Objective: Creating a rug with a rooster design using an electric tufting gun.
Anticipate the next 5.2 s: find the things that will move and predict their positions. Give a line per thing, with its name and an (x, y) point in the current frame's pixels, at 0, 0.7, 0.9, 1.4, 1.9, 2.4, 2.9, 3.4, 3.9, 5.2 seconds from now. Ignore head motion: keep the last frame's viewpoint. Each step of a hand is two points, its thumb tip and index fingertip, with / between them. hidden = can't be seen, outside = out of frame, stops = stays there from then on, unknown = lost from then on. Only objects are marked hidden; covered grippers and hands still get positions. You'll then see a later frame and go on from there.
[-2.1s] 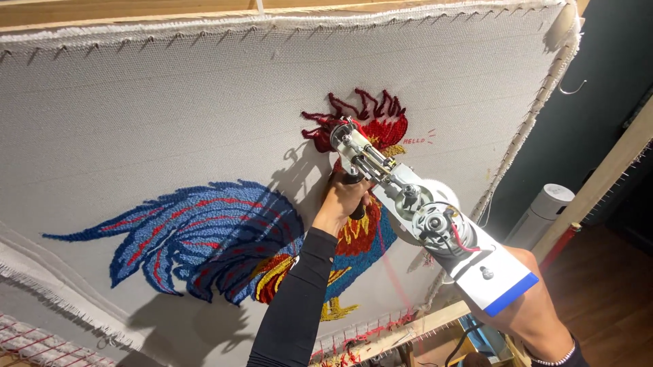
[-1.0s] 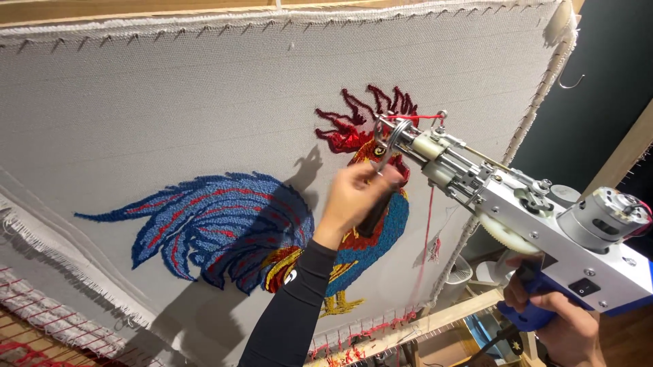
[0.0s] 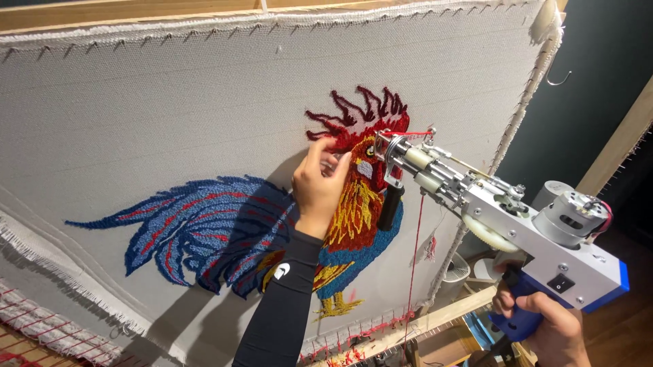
white and blue electric tufting gun: (497, 217) (489, 221) (487, 221) (484, 218) (483, 218) (493, 221) (495, 221) (475, 212) (431, 205) (424, 195)
left hand: (352, 157)/(339, 147) (406, 208)/(404, 209) (404, 209)/(402, 212) (403, 210)/(401, 209) (403, 209)/(401, 209) (407, 210)/(406, 209) (410, 210)/(408, 209) (405, 201)/(400, 201) (374, 186)/(376, 184) (368, 174)/(368, 174)
right hand: (529, 302)/(507, 265) (522, 305)/(491, 272) (522, 305)/(492, 273) (519, 303)/(489, 274) (519, 302)/(489, 273) (525, 305)/(497, 274) (528, 304)/(502, 272) (508, 290)/(492, 266) (449, 275)/(448, 265) (433, 257)/(425, 250)

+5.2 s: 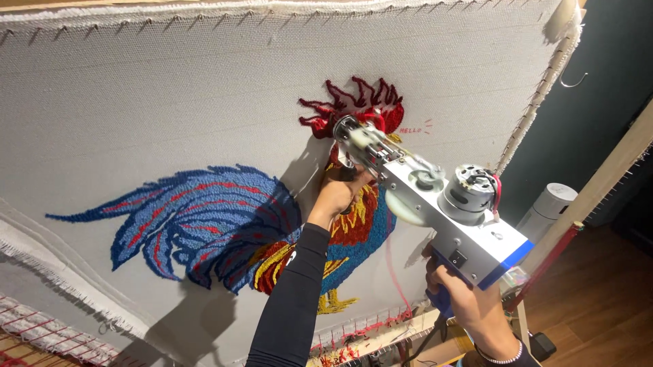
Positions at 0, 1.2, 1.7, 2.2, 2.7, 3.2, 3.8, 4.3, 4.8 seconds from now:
white and blue electric tufting gun: (431, 200) (421, 200) (415, 204) (423, 196) (417, 195) (485, 186) (455, 200) (329, 235) (320, 263)
left hand: (371, 175)/(372, 173) (369, 166)/(370, 178) (364, 169)/(365, 187) (361, 162)/(364, 180) (358, 163)/(361, 178) (388, 194)/(399, 184) (366, 210)/(374, 202) (272, 266)/(278, 265) (261, 295)/(270, 296)
right hand: (438, 266)/(430, 258) (443, 267)/(442, 250) (441, 270)/(441, 256) (445, 267)/(445, 249) (449, 265)/(455, 245) (507, 258)/(496, 234) (501, 257)/(474, 234) (398, 159)/(391, 132) (328, 160)/(322, 115)

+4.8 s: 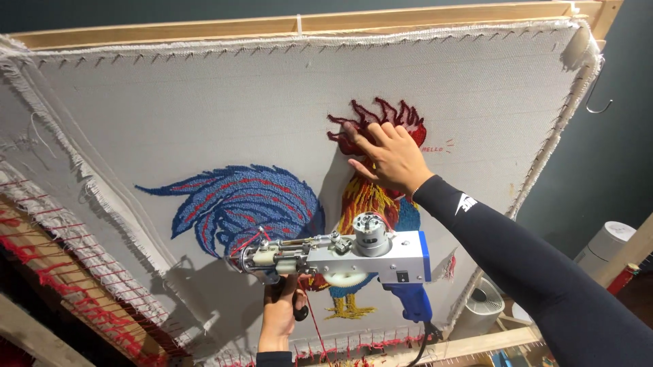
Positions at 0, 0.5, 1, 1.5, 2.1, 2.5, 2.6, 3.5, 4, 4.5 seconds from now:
white and blue electric tufting gun: (345, 257) (346, 261) (345, 271) (350, 265) (408, 259) (459, 252) (469, 252) (500, 242) (502, 225) (496, 217)
left hand: (292, 275)/(300, 278) (295, 278)/(303, 279) (294, 289)/(305, 292) (299, 285)/(309, 287) (340, 266)/(347, 265) (377, 258)/(384, 247) (383, 253)/(391, 241) (408, 248)/(420, 244) (432, 209)/(427, 202) (430, 204)/(426, 201)
right hand: (354, 163)/(350, 126) (363, 157)/(372, 160) (365, 180)/(371, 140) (395, 232)/(383, 229) (456, 302)/(435, 293) (500, 305)/(478, 295) (510, 301)/(483, 293) (542, 295)/(509, 294) (533, 279)/(519, 276) (525, 270)/(504, 269)

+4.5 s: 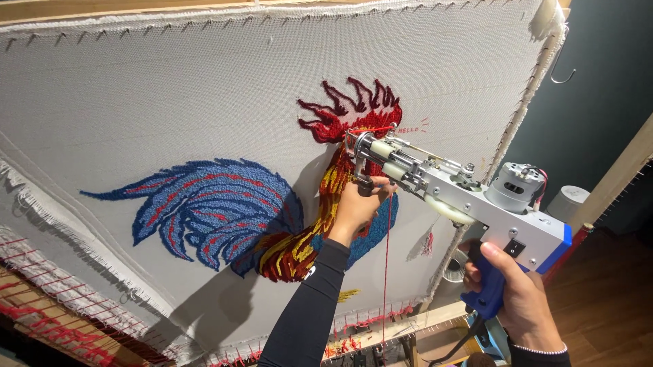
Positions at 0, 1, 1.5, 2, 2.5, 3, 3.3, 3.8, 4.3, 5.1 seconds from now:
white and blue electric tufting gun: (457, 196) (461, 197) (466, 197) (457, 193) (415, 185) (410, 190) (412, 187) (397, 185) (398, 185) (410, 188)
left hand: (393, 188)/(389, 184) (398, 188)/(393, 186) (400, 189)/(395, 186) (396, 186)/(393, 183) (368, 171)/(364, 186) (360, 176)/(366, 177) (360, 175)/(362, 175) (359, 161)/(345, 158) (359, 162)/(344, 158) (358, 166)/(358, 171)
right hand: (488, 246)/(467, 247) (491, 251)/(474, 250) (494, 250)/(476, 249) (482, 246)/(467, 246) (410, 232)/(416, 240) (401, 233)/(407, 234) (401, 234)/(407, 224) (393, 229)/(400, 215) (396, 231)/(408, 222) (409, 234)/(417, 218)

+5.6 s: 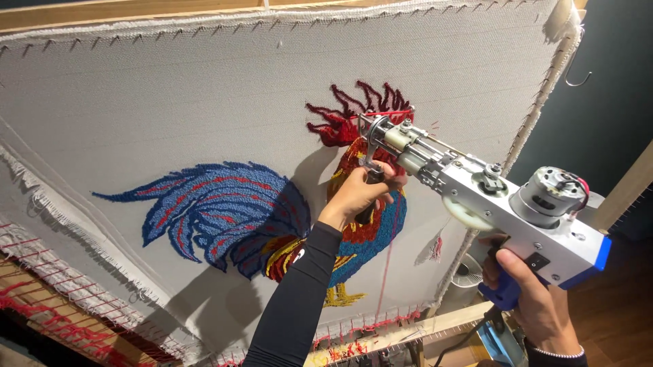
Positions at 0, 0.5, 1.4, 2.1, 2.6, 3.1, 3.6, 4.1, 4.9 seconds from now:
white and blue electric tufting gun: (484, 197) (500, 207) (485, 206) (483, 199) (457, 191) (423, 193) (419, 187) (410, 187) (409, 191)
left hand: (392, 184)/(396, 174) (411, 192)/(413, 196) (408, 201)/(409, 201) (402, 208)/(398, 209) (385, 182)/(393, 180) (378, 173)/(374, 175) (377, 167)/(375, 177) (373, 166)/(373, 165) (361, 162)/(367, 166)
right hand: (500, 253)/(489, 244) (521, 266)/(500, 254) (512, 262)/(499, 258) (512, 257)/(491, 252) (471, 245)/(465, 244) (422, 249)/(428, 232) (420, 237)/(423, 227) (412, 234)/(417, 221) (417, 247)/(424, 230)

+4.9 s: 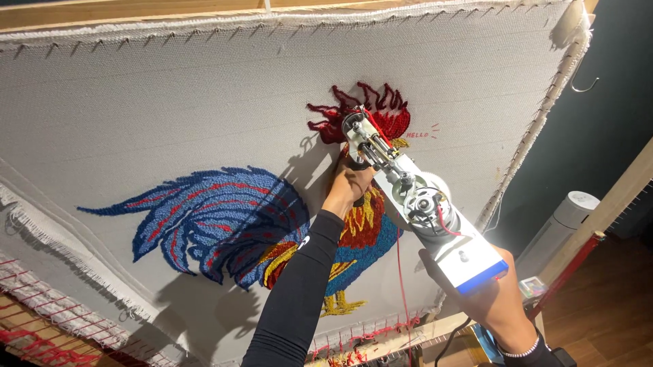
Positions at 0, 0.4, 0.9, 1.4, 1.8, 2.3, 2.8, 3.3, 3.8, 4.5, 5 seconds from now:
white and blue electric tufting gun: (414, 198) (466, 196) (501, 211) (515, 214) (514, 216) (506, 229) (487, 222) (486, 221) (481, 217) (441, 199) (431, 196)
left hand: (362, 164)/(368, 169) (383, 188)/(398, 177) (420, 198)/(425, 195) (426, 201)/(425, 200) (363, 140)/(351, 130) (359, 165)/(356, 165) (406, 211)/(408, 201) (410, 212)/(406, 202) (410, 208)/(408, 202) (391, 178)/(388, 179) (385, 174)/(385, 177)
right hand: (426, 262)/(433, 243) (479, 261)/(477, 239) (529, 272)/(509, 260) (544, 277)/(514, 265) (540, 281)/(509, 272) (538, 288)/(517, 273) (517, 283)/(495, 277) (518, 281)/(489, 276) (512, 276)/(485, 273) (445, 254)/(448, 262) (440, 259)/(440, 243)

